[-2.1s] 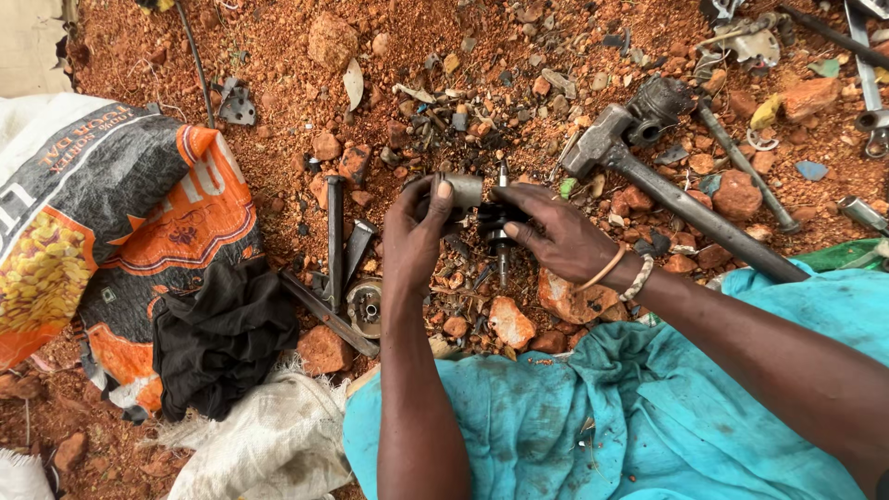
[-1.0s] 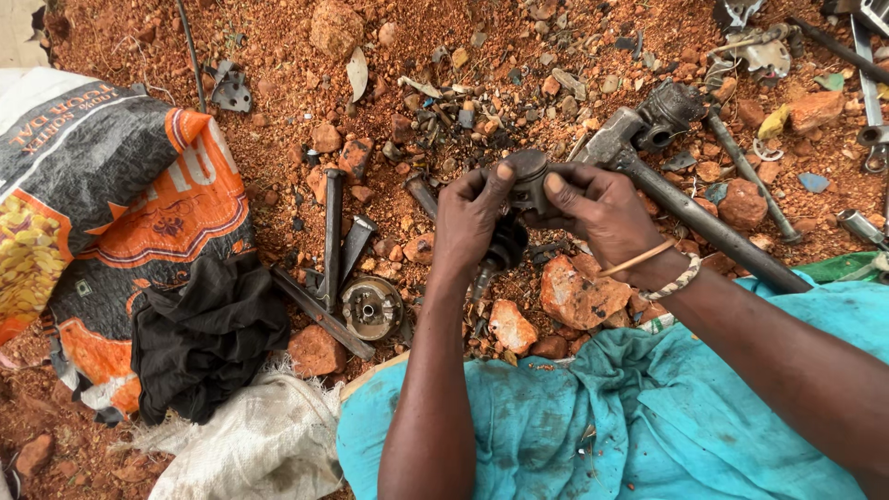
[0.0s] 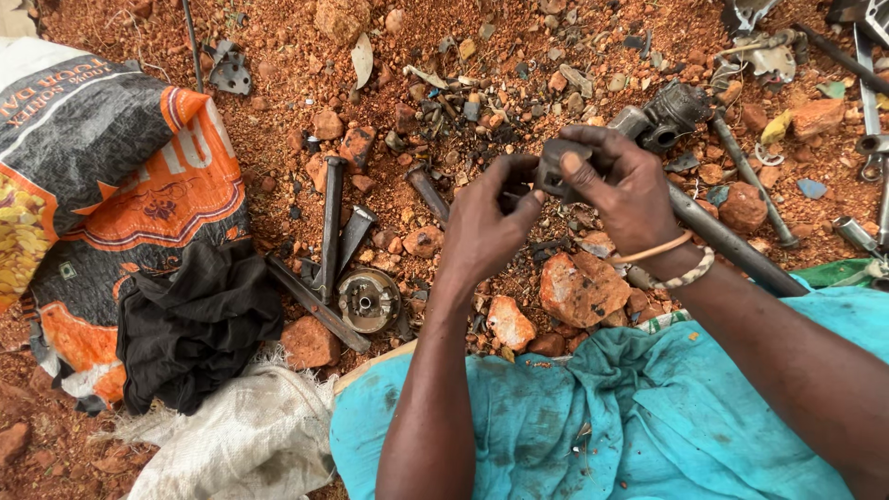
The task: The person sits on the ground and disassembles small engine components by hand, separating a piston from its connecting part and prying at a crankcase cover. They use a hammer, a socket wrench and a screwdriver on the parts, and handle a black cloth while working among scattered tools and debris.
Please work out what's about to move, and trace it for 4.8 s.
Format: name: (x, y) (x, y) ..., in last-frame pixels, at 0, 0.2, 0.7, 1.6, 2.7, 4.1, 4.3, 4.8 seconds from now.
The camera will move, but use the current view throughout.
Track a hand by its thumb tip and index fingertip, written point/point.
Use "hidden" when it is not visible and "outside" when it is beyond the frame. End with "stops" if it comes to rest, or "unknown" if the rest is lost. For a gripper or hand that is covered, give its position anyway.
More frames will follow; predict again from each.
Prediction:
piston and crankshaft assembly: (553, 181) (553, 178) (510, 196) (461, 212) (489, 229) (513, 216) (510, 216) (509, 209)
long green-handled screwdriver: (847, 58) (847, 58) (847, 58) (847, 58) hidden (680, 182) (684, 176) (682, 205)
left hand: (530, 203)/(530, 171) (540, 198)/(532, 162) (516, 216)/(501, 154) (435, 220)/(417, 170) (453, 169)/(453, 168) (484, 133)/(495, 136) (482, 131)/(495, 137) (478, 137)/(483, 143)
right hand: (565, 165)/(562, 139) (566, 159)/(564, 136) (517, 194)/(514, 148) (822, 117)/(829, 92) (746, 179)/(690, 134) (625, 210)/(571, 163) (608, 179)/(569, 156) (584, 196)/(553, 175)

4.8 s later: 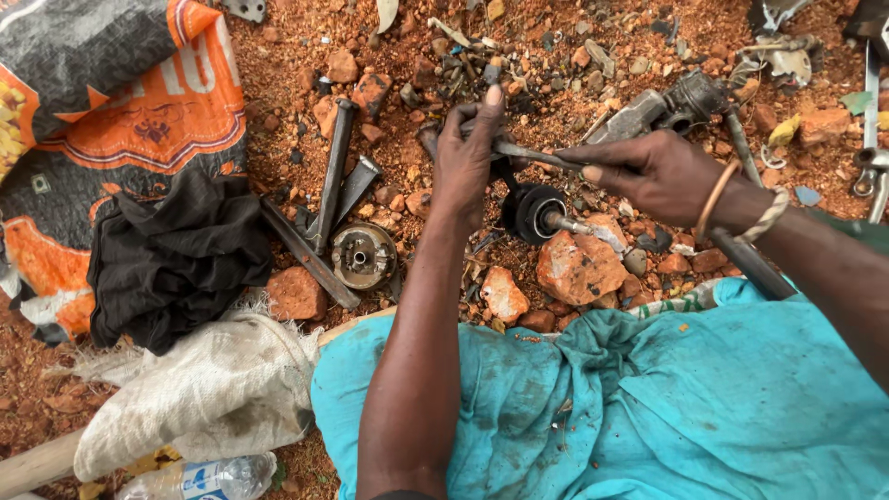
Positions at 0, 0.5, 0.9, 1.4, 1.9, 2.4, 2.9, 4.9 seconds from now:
piston and crankshaft assembly: (514, 185) (491, 190) (497, 190) (500, 191) (506, 187) (484, 194) (485, 194) hidden
long green-handled screwdriver: (688, 194) (673, 207) (689, 191) (694, 146) (669, 204) (656, 203) (683, 223) outside
left hand: (494, 104)/(495, 115) (460, 97)/(475, 113) (470, 97)/(483, 112) (470, 101)/(484, 114) (479, 105)/(484, 115) (465, 106)/(491, 128) (472, 99)/(501, 118) unknown
right hand: (591, 178)/(562, 155) (567, 185)/(548, 161) (580, 189)/(552, 152) (588, 160)/(544, 137) (564, 190)/(545, 164) (567, 194)/(532, 165) (596, 208)/(554, 176) unknown

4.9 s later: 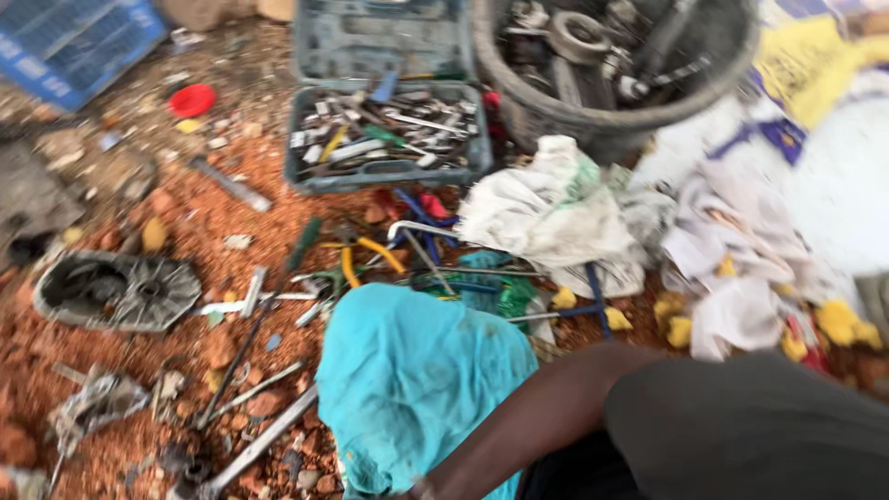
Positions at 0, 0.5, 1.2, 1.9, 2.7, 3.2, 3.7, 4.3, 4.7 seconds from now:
crankcase half with long stud: (81, 414) (81, 414) (81, 414) (81, 414) (81, 414) (81, 414) (81, 414) (81, 414) (89, 462)
small scrap metal fitting: (167, 389) (167, 389) (167, 389) (167, 389) (90, 472) (256, 380) hidden hidden hidden

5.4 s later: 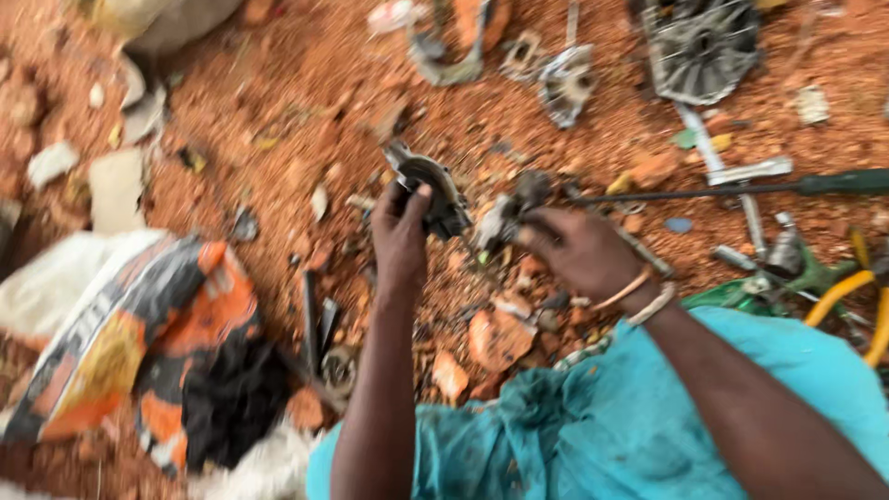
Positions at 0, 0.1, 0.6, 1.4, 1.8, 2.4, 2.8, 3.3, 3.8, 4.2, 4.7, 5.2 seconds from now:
black cloth: (236, 399) (236, 399) (236, 399) (240, 389) (328, 351) (448, 318) (340, 348) (265, 383) stops
crankcase half with long stud: (431, 192) (426, 223) (440, 276) (471, 285) (471, 285) (471, 285) (471, 285) (471, 285) (492, 287) (467, 276) (491, 299) (495, 304)
stepped metal cylinder part: (788, 251) (788, 251) (788, 251) (788, 251) (788, 251) (788, 251) (788, 251) (795, 246) (695, 224) (563, 247) (564, 244) (585, 238)
left hand: (428, 191)/(427, 176) (424, 223)/(416, 206) (410, 274)/(402, 251) (250, 359)/(214, 355) (329, 367)/(279, 352) (456, 346)/(443, 311) (321, 354)/(300, 340) (449, 296)/(438, 275) (511, 296)/(496, 260) (493, 285)/(486, 255) (522, 311)/(514, 275) (528, 323)/(524, 289)
right hand: (524, 237)/(528, 220) (524, 246)/(527, 231) (540, 289)/(533, 278) (552, 237)/(561, 214) (481, 331)/(463, 280) (485, 331)/(462, 313) (479, 416)/(458, 411) (801, 266)/(771, 223) (723, 234)/(720, 201) (590, 263)/(578, 221) (597, 232)/(578, 229) (617, 201)/(603, 231)

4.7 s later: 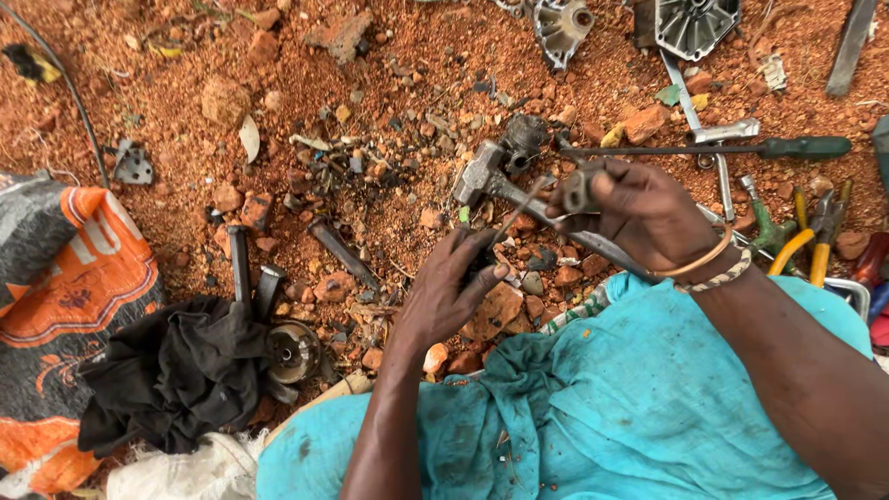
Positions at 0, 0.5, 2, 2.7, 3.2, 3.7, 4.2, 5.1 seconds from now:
crankcase half with long stud: (479, 260) (483, 265) (466, 269) (469, 272) (474, 274) (476, 267) (455, 268) (469, 280)
stepped metal cylinder part: (583, 192) (591, 189) (574, 215) (560, 227) (549, 228) (547, 236) (565, 234) (559, 272)
left hand: (506, 273)/(491, 235) (511, 286)/(502, 250) (496, 283)/(494, 251) (502, 285)/(496, 256) (506, 284)/(506, 255) (491, 279)/(485, 233) (488, 265)/(497, 229) (469, 278)/(471, 256)
right hand: (599, 184)/(573, 182) (610, 154)/(589, 187) (588, 182)/(581, 201) (567, 214)/(569, 211) (557, 245)/(546, 214) (555, 241)/(551, 217) (581, 253)/(570, 230) (559, 269)/(539, 238)

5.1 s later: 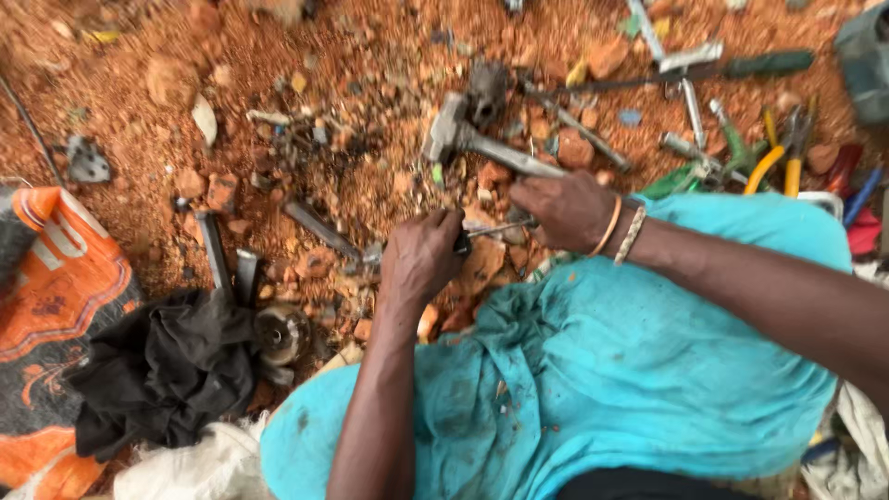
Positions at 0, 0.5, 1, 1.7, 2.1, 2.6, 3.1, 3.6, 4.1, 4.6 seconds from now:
long green-handled screwdriver: (678, 75) (678, 75) (655, 87) (682, 116) stops
crankcase half with long stud: (451, 242) (389, 251) (377, 248) (375, 240) (375, 235) (379, 232) (427, 235) (430, 220) (436, 213) (436, 194)
stepped metal cylinder part: (535, 212) (562, 147) (562, 147) (562, 147) (562, 147) (499, 148) (492, 157) (486, 157) (472, 132) (485, 123)
silver socket wrench with crossbar: (690, 57) (690, 57) (675, 66) outside (612, 96) (579, 120) (567, 116) (558, 113) (537, 79) (546, 80)
left hand: (453, 242)/(452, 220) (441, 227)/(466, 194) (431, 224)/(450, 187) (432, 215)/(442, 182) (427, 203)/(433, 173) (418, 207)/(439, 171) (463, 227)/(454, 183) (453, 227)/(412, 202) (459, 220)/(427, 218) (457, 201)/(418, 197)
right hand: (541, 221)/(517, 192) (570, 177)/(565, 88) (632, 78)/(671, 75) outside (582, 123)/(591, 78) (590, 116)/(575, 136) (563, 125)/(574, 161) (554, 115)/(559, 134) (534, 83)/(535, 107) (531, 75)/(537, 99)

